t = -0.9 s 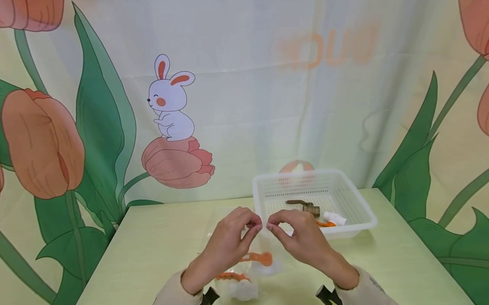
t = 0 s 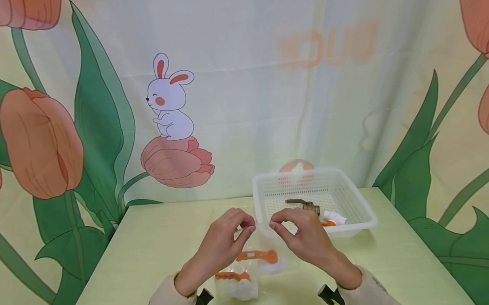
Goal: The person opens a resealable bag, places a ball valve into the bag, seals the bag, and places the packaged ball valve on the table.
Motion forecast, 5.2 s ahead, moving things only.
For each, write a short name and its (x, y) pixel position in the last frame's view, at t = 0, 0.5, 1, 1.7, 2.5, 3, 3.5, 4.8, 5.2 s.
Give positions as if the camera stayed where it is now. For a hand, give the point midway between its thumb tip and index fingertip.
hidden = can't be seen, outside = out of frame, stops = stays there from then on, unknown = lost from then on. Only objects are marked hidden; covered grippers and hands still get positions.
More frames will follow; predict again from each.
clear zip bag containing a white and orange ball valve: (262, 252) (264, 252) (265, 251) (264, 248) (267, 249) (268, 248) (268, 248) (266, 246) (255, 244)
left hand: (248, 219) (247, 220) (243, 220) (240, 219) (241, 221) (237, 223) (234, 224) (228, 220) (224, 215)
right hand: (262, 216) (264, 215) (265, 214) (269, 211) (270, 211) (272, 210) (274, 211) (278, 210) (277, 211)

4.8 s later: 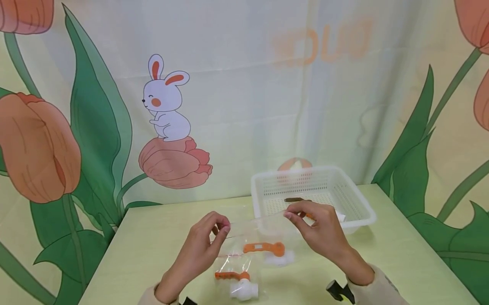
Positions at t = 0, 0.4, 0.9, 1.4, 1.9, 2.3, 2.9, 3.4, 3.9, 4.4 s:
clear zip bag containing a white and orange ball valve: (264, 245) (254, 243) (246, 245) (225, 244) (218, 242) (220, 242) (236, 253) (263, 262) (284, 272) (277, 269)
left hand: (226, 220) (222, 215) (223, 213) (212, 212) (203, 208) (207, 211) (231, 219) (255, 224) (270, 230) (257, 225)
right hand: (276, 209) (275, 210) (276, 216) (275, 223) (280, 233) (285, 235) (298, 228) (306, 227) (310, 224) (310, 225)

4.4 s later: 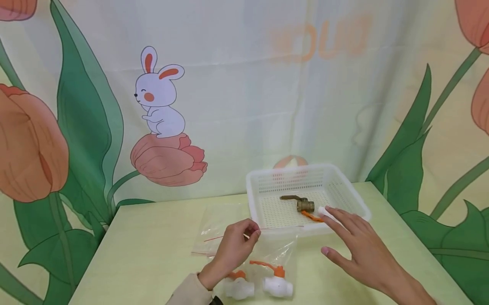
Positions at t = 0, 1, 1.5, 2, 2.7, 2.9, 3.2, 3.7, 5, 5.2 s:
clear zip bag with red seal line: (222, 225) (222, 225) (222, 225) (222, 225) (222, 225) (222, 225) (222, 225) (225, 226) (213, 223) (206, 218)
left hand: (253, 224) (228, 220) (210, 218) (204, 221) (206, 226) (208, 227) (209, 230) (209, 234) (192, 220) (188, 210)
right hand: (308, 224) (299, 230) (288, 231) (275, 237) (269, 238) (267, 241) (263, 248) (263, 249) (266, 232) (266, 222)

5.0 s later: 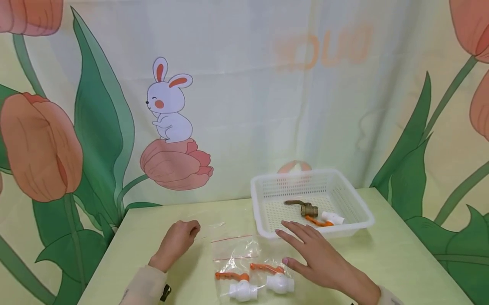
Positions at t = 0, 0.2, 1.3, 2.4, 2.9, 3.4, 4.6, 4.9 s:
clear zip bag with red seal line: (219, 225) (213, 220) (218, 199) (259, 197) (258, 200) (260, 215) (242, 225) (232, 225)
left hand: (198, 223) (194, 213) (208, 193) (245, 199) (248, 201) (249, 212) (225, 214) (216, 215)
right hand: (270, 235) (270, 225) (253, 192) (255, 192) (256, 200) (260, 210) (268, 207) (280, 194)

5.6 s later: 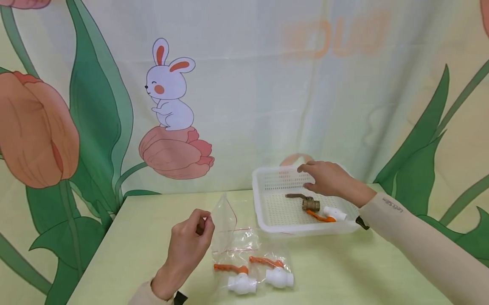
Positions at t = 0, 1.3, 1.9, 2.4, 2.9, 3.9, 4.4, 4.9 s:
clear zip bag with red seal line: (225, 222) (222, 226) (222, 227) (221, 228) (223, 226) (231, 216) (238, 211) (248, 206)
white ball valve with orange handle: (332, 214) (332, 214) (333, 215) (334, 215) (323, 198) (304, 182) (305, 167) hidden
left hand: (208, 212) (207, 217) (207, 218) (206, 218) (207, 214) (215, 203) (222, 197) (233, 193)
right hand: (290, 178) (300, 208) (298, 214) (304, 200) (308, 192) (305, 188) (308, 186) (289, 206)

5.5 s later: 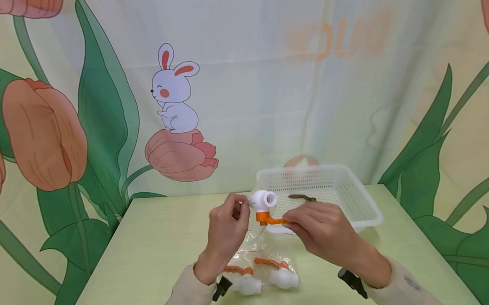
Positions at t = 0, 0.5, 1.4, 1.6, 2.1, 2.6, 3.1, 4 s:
clear zip bag with red seal line: (255, 219) (263, 220) (266, 234) (265, 238) (261, 234) stops
white ball valve with orange handle: (263, 207) (263, 206) (267, 222) (265, 252) (258, 244) (256, 243) (255, 241) (266, 250)
left hand: (242, 197) (251, 204) (257, 209) (254, 207) (249, 206) (244, 199) (243, 197) (238, 203)
right hand: (274, 217) (267, 212) (261, 218) (260, 218) (261, 211) (264, 221) (262, 220) (265, 204)

